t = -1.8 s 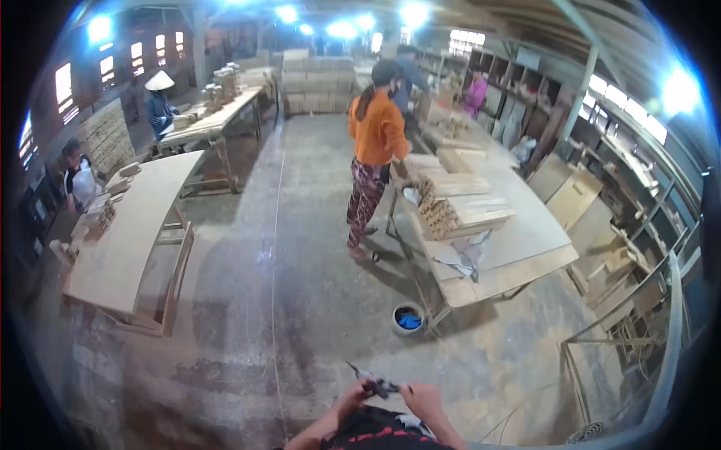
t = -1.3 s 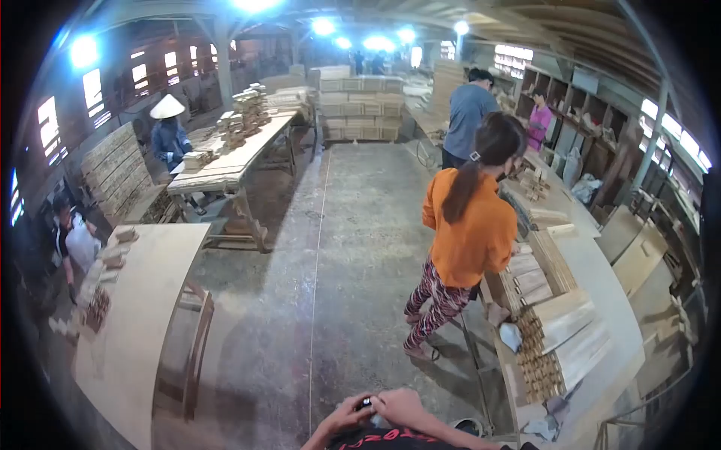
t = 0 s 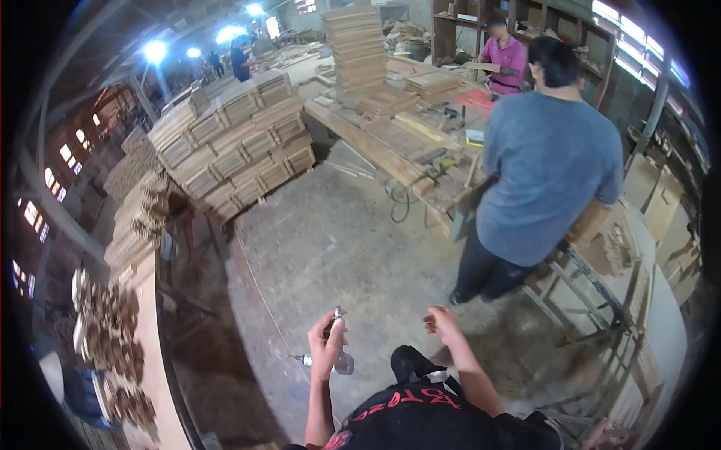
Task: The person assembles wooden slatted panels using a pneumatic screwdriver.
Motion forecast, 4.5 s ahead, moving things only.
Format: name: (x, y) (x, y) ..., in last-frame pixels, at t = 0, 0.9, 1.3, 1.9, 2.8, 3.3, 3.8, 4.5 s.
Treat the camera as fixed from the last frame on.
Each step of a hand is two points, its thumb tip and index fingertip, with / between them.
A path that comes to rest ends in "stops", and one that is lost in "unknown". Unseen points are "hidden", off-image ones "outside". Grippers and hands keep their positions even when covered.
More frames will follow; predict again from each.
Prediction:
silver pneumatic screwdriver: (335, 351) (298, 132) (335, 97) (366, 94) (380, 120) stops
air hose with metal coupler: (398, 205) (380, 148) (383, 124) (364, 95) (380, 69) (376, 70) (374, 78) hidden
left hand: (340, 321)/(343, 314) (300, 123)/(302, 126) (341, 92)/(342, 94) (375, 94)/(378, 97) (384, 121)/(389, 123) (383, 121)/(389, 121) (377, 122)/(383, 121) (375, 127)/(380, 126)
right hand: (429, 307)/(429, 310) (438, 178)/(443, 184) (436, 171)/(437, 179) (384, 149)/(386, 155) (386, 115)/(390, 118) (383, 113)/(388, 116) (377, 118)/(379, 120) (375, 121)/(376, 125)

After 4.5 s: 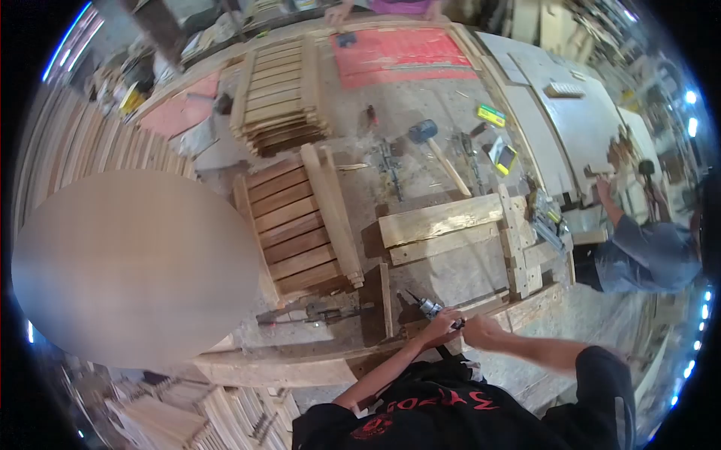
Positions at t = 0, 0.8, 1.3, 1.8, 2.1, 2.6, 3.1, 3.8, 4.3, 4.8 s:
air hose with metal coupler: hidden hidden (461, 340) (464, 340) (464, 342) hidden hidden hidden (495, 325) (489, 338)
left hand: (461, 333)/(464, 321) (465, 337)/(462, 324) (457, 340)/(459, 330) (457, 342)/(460, 335) (454, 334)/(452, 324) (450, 314)/(449, 323) (438, 264)/(441, 271) (435, 261)/(441, 266) (458, 316)/(463, 320) (455, 310)/(458, 316)
right hand: (466, 336)/(472, 335) (460, 341)/(475, 335) (457, 343)/(471, 346) (458, 343)/(469, 351) (456, 345)/(466, 355) (456, 301)/(461, 290) (455, 258)/(458, 253) (454, 257)/(454, 256) (491, 297)/(487, 304) (481, 311)/(482, 304)

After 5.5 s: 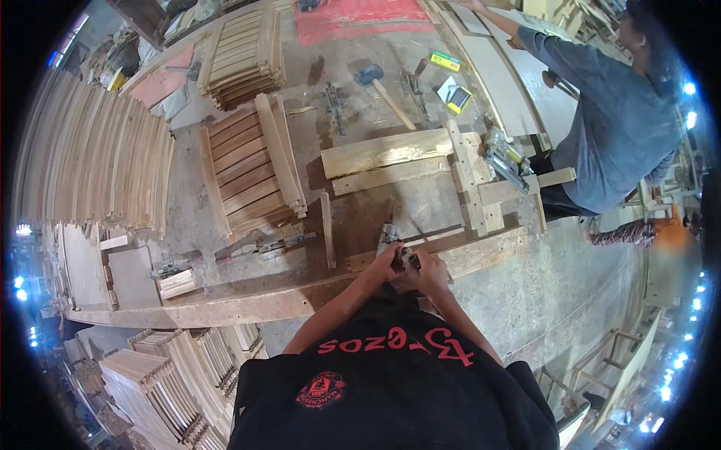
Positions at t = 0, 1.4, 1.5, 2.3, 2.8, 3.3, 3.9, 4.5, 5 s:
silver pneumatic screwdriver: (391, 241) (386, 237) (386, 236) (387, 234) (385, 235) (379, 232) (355, 213) (377, 221) (390, 207)
air hose with metal coupler: (415, 263) (428, 277) (435, 272) (428, 257) (422, 253) (446, 260) (376, 237) (379, 250) (379, 233)
left hand: (399, 244)/(404, 251) (402, 263)/(406, 251) (403, 263)/(406, 252) (417, 266)/(426, 256) (418, 263)/(426, 251) (404, 269)/(405, 244) (349, 212)/(370, 223) (368, 232)/(383, 233) (383, 213)/(396, 213)
right hand: (404, 262)/(410, 255) (434, 243)/(429, 245) (439, 248)/(434, 247) (429, 261)/(437, 258) (418, 260)/(432, 256) (405, 267)/(423, 269) (368, 237)/(382, 239) (369, 249)/(382, 258) (379, 223)/(388, 235)

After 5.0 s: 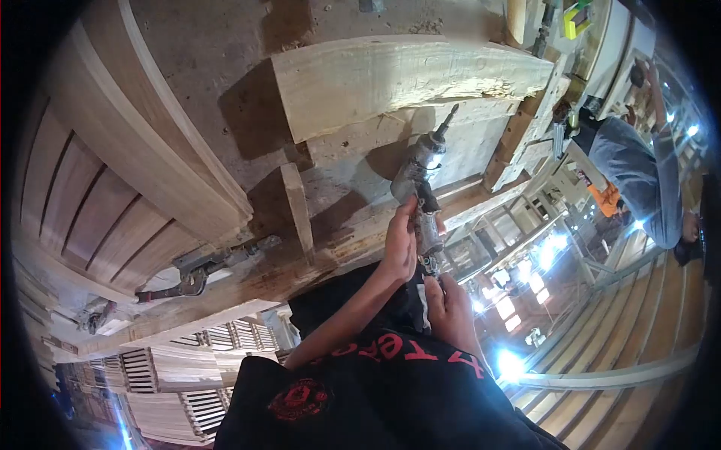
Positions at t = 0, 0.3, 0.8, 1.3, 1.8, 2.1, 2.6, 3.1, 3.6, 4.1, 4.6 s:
silver pneumatic screwdriver: (421, 186) (427, 183) (431, 179) (442, 184) (452, 194) (450, 210) (448, 199) (482, 426) outside outside outside
air hose with metal coupler: (426, 295) (435, 293) (450, 272) (457, 268) (464, 311) (461, 308) (491, 255) (484, 378) outside outside outside
left hand: (410, 200)/(434, 211) (450, 212)/(443, 199) (459, 205)/(446, 203) (431, 178)/(394, 161) (446, 175)/(430, 145) (448, 180)/(443, 150) (450, 175)/(435, 144) (494, 430)/(529, 427) outside outside outside
right hand: (428, 279)/(434, 289) (431, 279)/(436, 290) (440, 270)/(441, 296) (445, 266)/(456, 285) (447, 266)/(454, 282) (444, 271)/(446, 277) (457, 251)/(461, 240) (478, 390)/(479, 376) outside outside/(440, 449) outside

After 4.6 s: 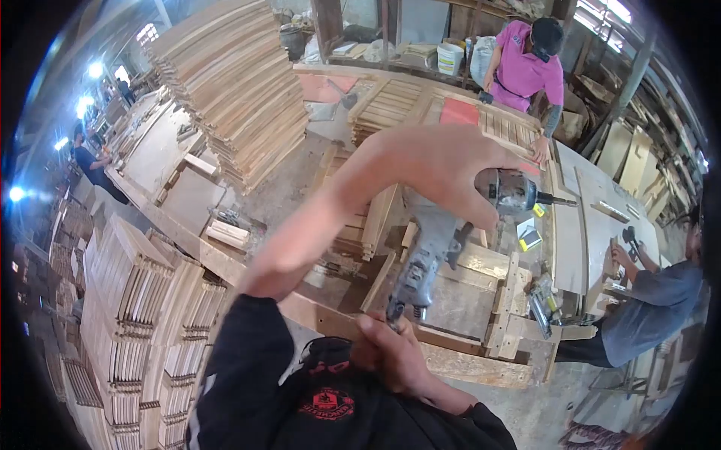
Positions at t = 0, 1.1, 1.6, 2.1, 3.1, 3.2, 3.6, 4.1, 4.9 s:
silver pneumatic screwdriver: (445, 231) (422, 254) (395, 238) (401, 196) (544, 306) (549, 313) (531, 272) (474, 189) (484, 259)
air hose with metal coupler: (394, 323) (379, 330) (362, 319) (405, 289) (449, 356) (442, 353) (485, 345) (476, 243) (427, 313)
left hand: (486, 231)/(507, 172) (438, 232)/(455, 231) (365, 216)/(423, 229) (345, 162)/(407, 157) (524, 254)/(558, 276) (536, 266)/(566, 286) (469, 253)/(469, 255) (445, 218)/(439, 214) (454, 290)/(450, 286)
right hand: (361, 319)/(371, 342) (346, 327)/(358, 337) (336, 316)/(353, 324) (386, 288)/(391, 285) (529, 326)/(510, 292) (525, 331)/(520, 301) (520, 280)/(517, 277) (464, 194)/(466, 195) (468, 253)/(474, 255)

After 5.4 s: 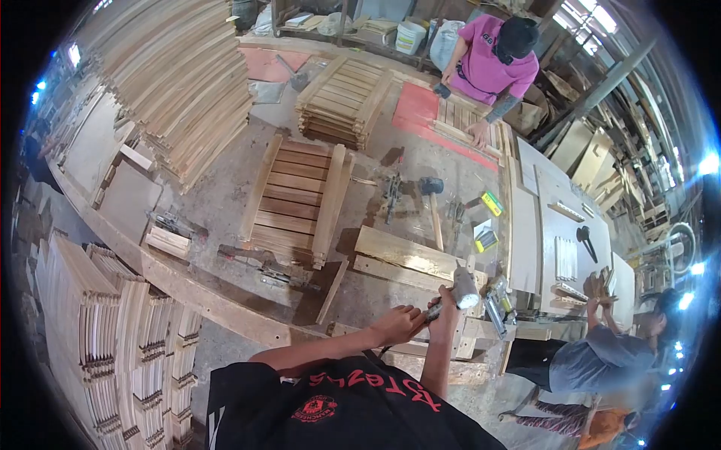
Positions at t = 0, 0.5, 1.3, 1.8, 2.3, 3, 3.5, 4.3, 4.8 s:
silver pneumatic screwdriver: (457, 295) (460, 312) (453, 283) (427, 183) (425, 190) stops
air hose with metal coupler: (385, 350) (390, 360) (415, 358) (459, 260) (458, 251) (458, 255) (467, 262) (441, 270) (435, 260)
left hand: (423, 327)/(418, 321) (425, 343)/(420, 337) (398, 304)/(389, 307) (388, 221)/(382, 217) stops
right hand: (442, 287)/(448, 290) (445, 303)/(452, 304) (437, 288)/(443, 280) (420, 197)/(421, 194) (421, 202)/(421, 199) (418, 202)/(418, 202) (420, 201)/(421, 200) (408, 202)/(410, 202) (412, 197)/(415, 195)

